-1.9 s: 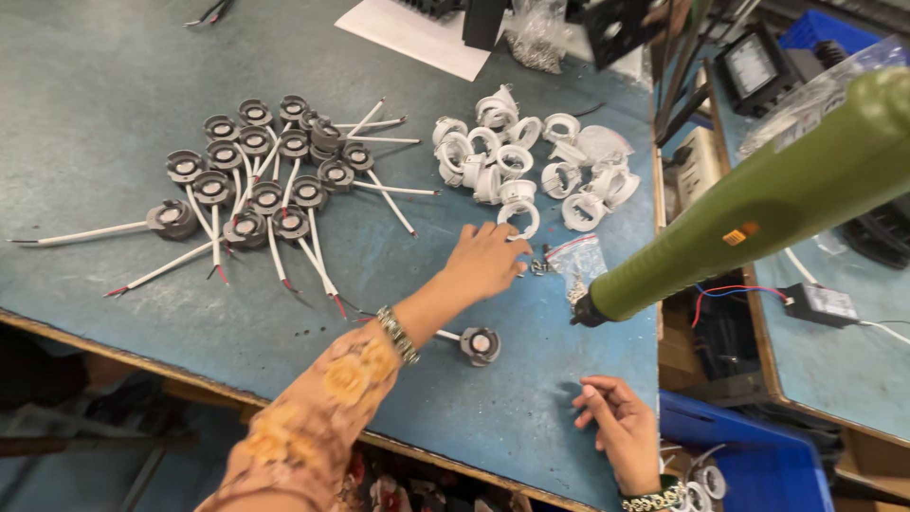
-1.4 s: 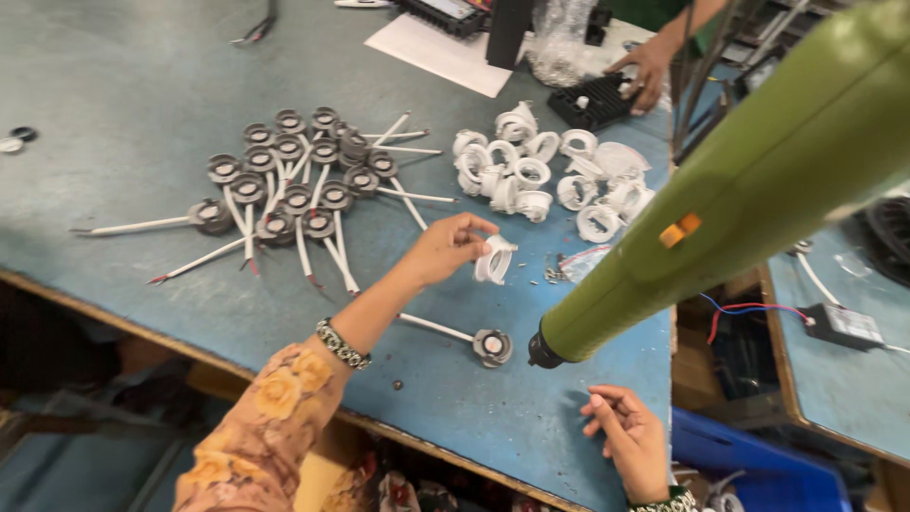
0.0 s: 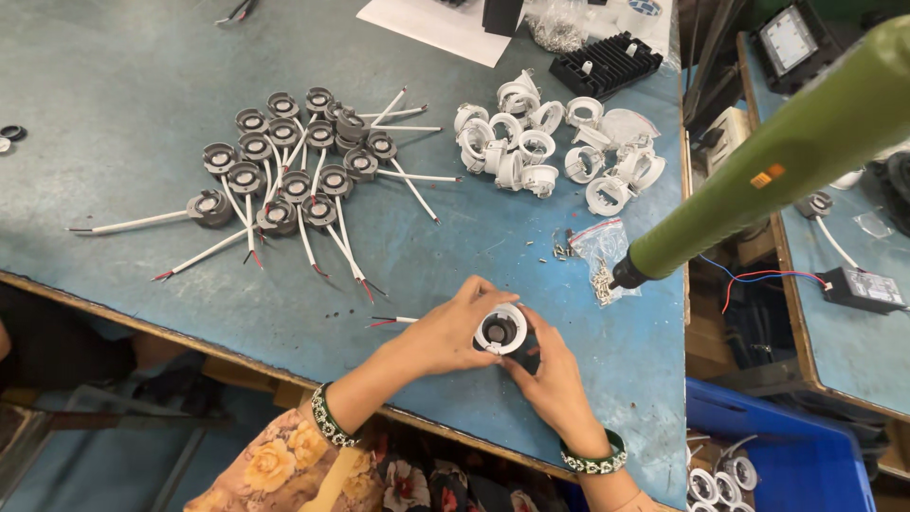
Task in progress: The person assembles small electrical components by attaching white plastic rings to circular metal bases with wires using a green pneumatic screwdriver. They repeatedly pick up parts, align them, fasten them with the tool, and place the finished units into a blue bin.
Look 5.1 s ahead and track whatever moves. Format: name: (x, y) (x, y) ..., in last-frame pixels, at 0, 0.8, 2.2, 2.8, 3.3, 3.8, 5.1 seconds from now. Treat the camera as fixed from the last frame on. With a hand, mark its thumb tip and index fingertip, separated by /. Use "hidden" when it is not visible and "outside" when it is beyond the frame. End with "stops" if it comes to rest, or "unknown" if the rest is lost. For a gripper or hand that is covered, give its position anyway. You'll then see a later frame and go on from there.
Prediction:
left hand: (494, 362)/(513, 296) (487, 362)/(513, 301) (491, 368)/(509, 302) (495, 366)/(509, 303) (499, 361)/(509, 301) (499, 368)/(502, 305) (479, 286)/(492, 282)
right hand: (502, 360)/(521, 307) (502, 361)/(513, 314) (496, 371)/(518, 308) (497, 363)/(525, 299) (486, 376)/(519, 302) (498, 362)/(514, 308) (512, 285)/(494, 273)

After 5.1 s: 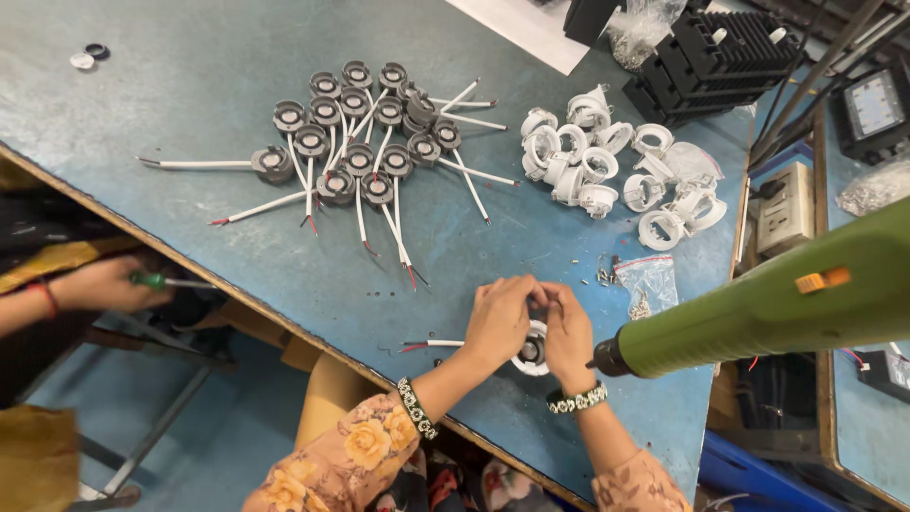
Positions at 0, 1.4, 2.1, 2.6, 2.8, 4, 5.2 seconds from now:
green pneumatic screwdriver: (789, 299) (789, 299) (789, 299) (789, 299) (789, 299) (789, 299) (733, 418)
white plastic ring: (532, 350) (522, 369) (521, 371) (524, 378) (527, 376) (539, 379) (542, 376)
gray metal base with white wire: (530, 351) (512, 388) (516, 390) (516, 396) (518, 395) (530, 398) (534, 397)
left hand: (526, 300)/(540, 300) (516, 421)/(514, 343) (513, 403)/(521, 350) (523, 418)/(527, 358) (526, 416)/(528, 356) (540, 420)/(546, 364) (544, 414)/(549, 369)
right hand: (555, 305)/(540, 290) (516, 402)/(538, 349) (513, 407)/(534, 358) (590, 287)/(595, 276) (582, 282)/(587, 277) (586, 368)/(591, 348) outside/(699, 398)

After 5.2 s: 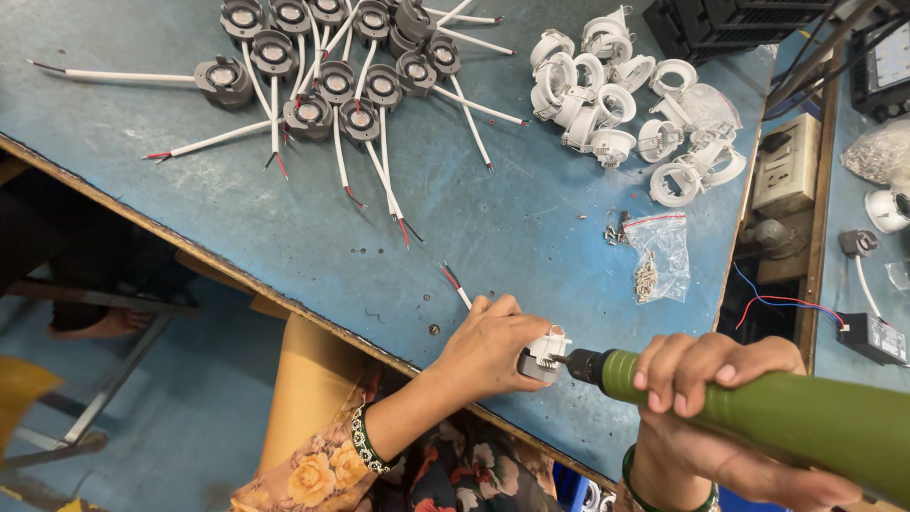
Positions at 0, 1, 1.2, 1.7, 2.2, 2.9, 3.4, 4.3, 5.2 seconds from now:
green pneumatic screwdriver: (768, 412) (717, 363) (752, 375) (904, 236) (904, 236) (904, 236) (904, 236) (904, 236) (760, 436)
white plastic ring: (547, 346) (552, 345) (551, 345) (673, 407) (534, 348) (532, 353) (530, 349) (531, 355) (531, 361)
gray metal base with white wire: (537, 367) (543, 366) (542, 366) (654, 437) (524, 368) (524, 373) (523, 371) (523, 376) (525, 381)
left hand: (547, 385)/(556, 339) (551, 378)/(559, 334) (552, 377)/(561, 328) (646, 471)/(651, 381) (527, 387)/(546, 329) (529, 397)/(545, 338) (527, 391)/(542, 339) (533, 402)/(542, 341) (537, 399)/(550, 347)
right hand: outside/(721, 384) (769, 417)/(684, 357) (833, 466)/(720, 346) (645, 446)/(660, 395) (529, 385)/(553, 334) (578, 222)/(579, 217) (577, 336)/(574, 331) (791, 335)/(835, 291) (817, 490)/(748, 415)

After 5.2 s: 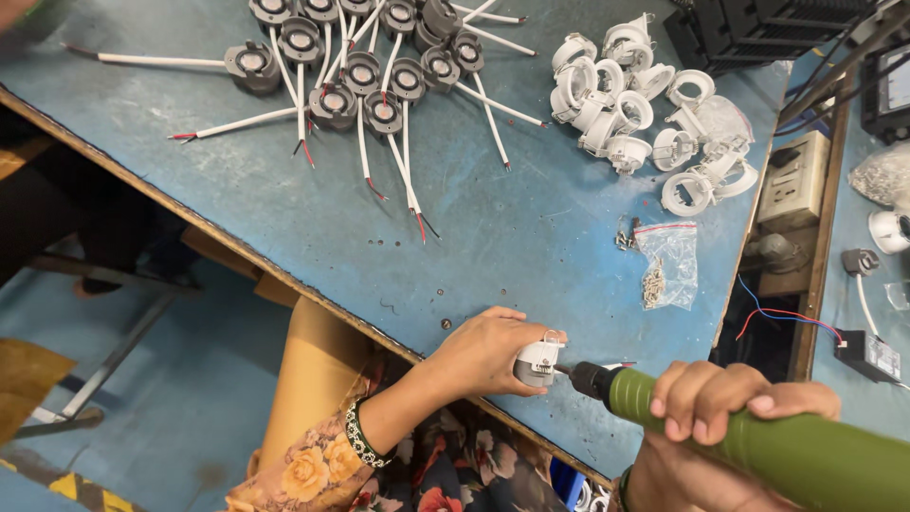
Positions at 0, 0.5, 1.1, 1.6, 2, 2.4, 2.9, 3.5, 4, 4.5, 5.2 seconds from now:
green pneumatic screwdriver: (768, 441) (757, 432) (671, 353) (660, 361) (683, 377) (843, 379) outside stops
white plastic ring: (540, 354) (543, 354) (545, 347) (547, 346) (550, 356) (556, 340) (622, 380) (712, 489) (689, 442) (676, 434) hidden
gray metal base with white wire: (533, 374) (535, 373) (535, 366) (536, 366) (538, 376) (549, 362) (621, 385) (710, 488) (688, 442) (675, 434) hidden
left hand: (544, 392)/(560, 342) (546, 391)/(562, 339) (543, 375)/(558, 339) (545, 376)/(562, 337) (547, 389)/(562, 346) (533, 398)/(558, 314) (594, 411)/(634, 399) outside (642, 501)/(655, 490) outside/(665, 500) (653, 511)/(676, 487)
right hand: (821, 496)/(756, 420) (798, 490)/(747, 408) (731, 376)/(710, 376) (751, 377)/(726, 380) (758, 405)/(715, 399) (883, 458)/(775, 348) (651, 411)/(631, 370) (718, 503)/(721, 484) (696, 450)/(706, 446) (687, 441)/(694, 443) (706, 485)/(684, 482)

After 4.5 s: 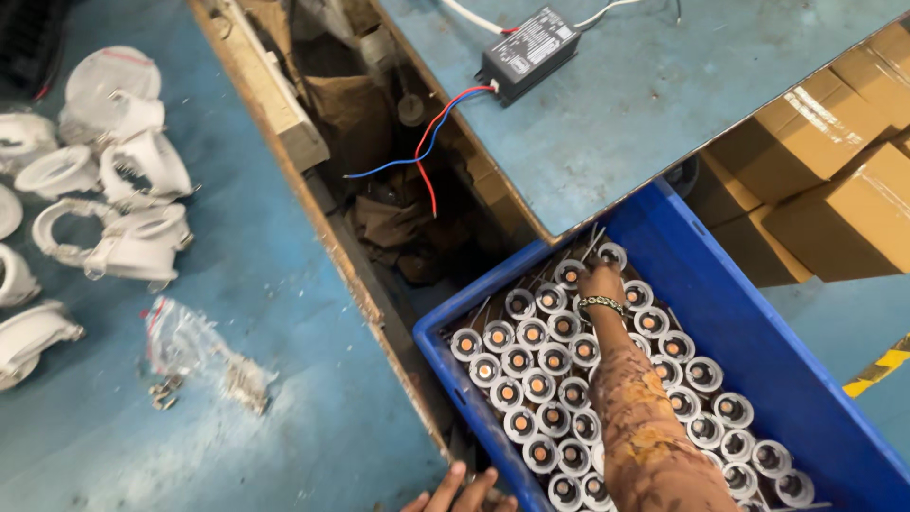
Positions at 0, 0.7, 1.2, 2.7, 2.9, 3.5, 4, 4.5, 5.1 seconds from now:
gray metal base with white wire: outside outside outside (108, 506) (66, 484) stops
white plastic ring: (31, 338) (31, 338) (31, 338) (31, 338) (31, 338) (50, 393) outside outside outside
white plastic ring: outside outside outside outside outside outside (4, 349) stops
left hand: (515, 511)/(503, 491) outside outside outside outside/(8, 509) (69, 412)/(45, 392) outside outside outside/(11, 483)
right hand: (581, 272)/(590, 262) (588, 341)/(581, 348) (501, 319)/(498, 318) (385, 468)/(384, 457) (378, 482)/(376, 471) (365, 494)/(362, 481) (356, 511)/(354, 493) outside/(337, 511) outside

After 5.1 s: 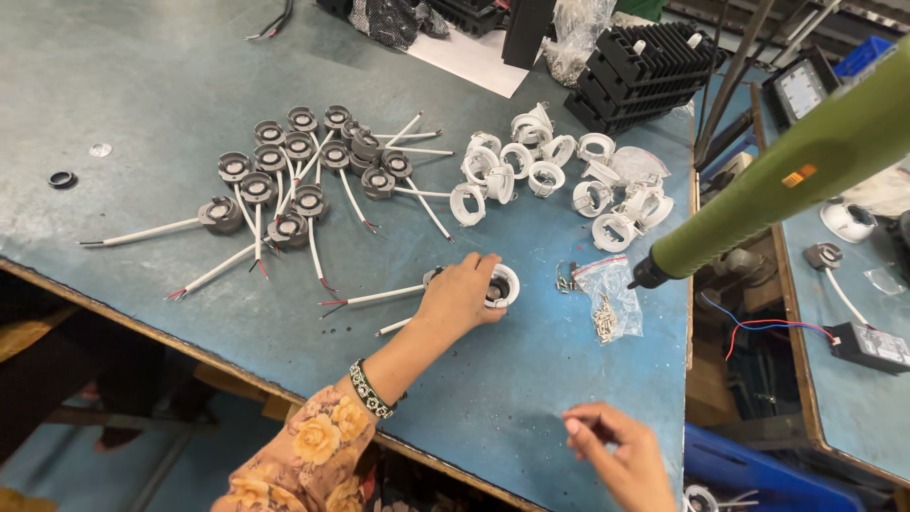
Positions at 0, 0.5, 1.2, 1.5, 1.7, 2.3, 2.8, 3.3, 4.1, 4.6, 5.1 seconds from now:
gray metal base with white wire: (496, 290) (492, 296) (529, 362) (530, 357) (534, 357) (527, 357) (534, 370) (515, 363) stops
white plastic ring: (500, 286) (496, 294) (531, 360) (532, 355) (536, 355) (529, 356) (536, 367) (521, 345) stops
left hand: (498, 314)/(494, 261) (498, 326)/(496, 275) (527, 300)/(538, 289) (521, 304)/(537, 294) (523, 309)/(542, 295) (523, 307)/(536, 304) (527, 333)/(536, 310) (520, 377)/(513, 320) (523, 385)/(530, 329) stops
right hand: (571, 428)/(564, 420) (516, 278)/(503, 272) (548, 305)/(547, 284) (547, 302)/(535, 290) (546, 302)/(535, 291) (541, 310)/(530, 293) (592, 330)/(584, 326) (547, 374)/(550, 333) (566, 336)/(563, 317) (575, 286)/(579, 281) (574, 290)/(578, 286)

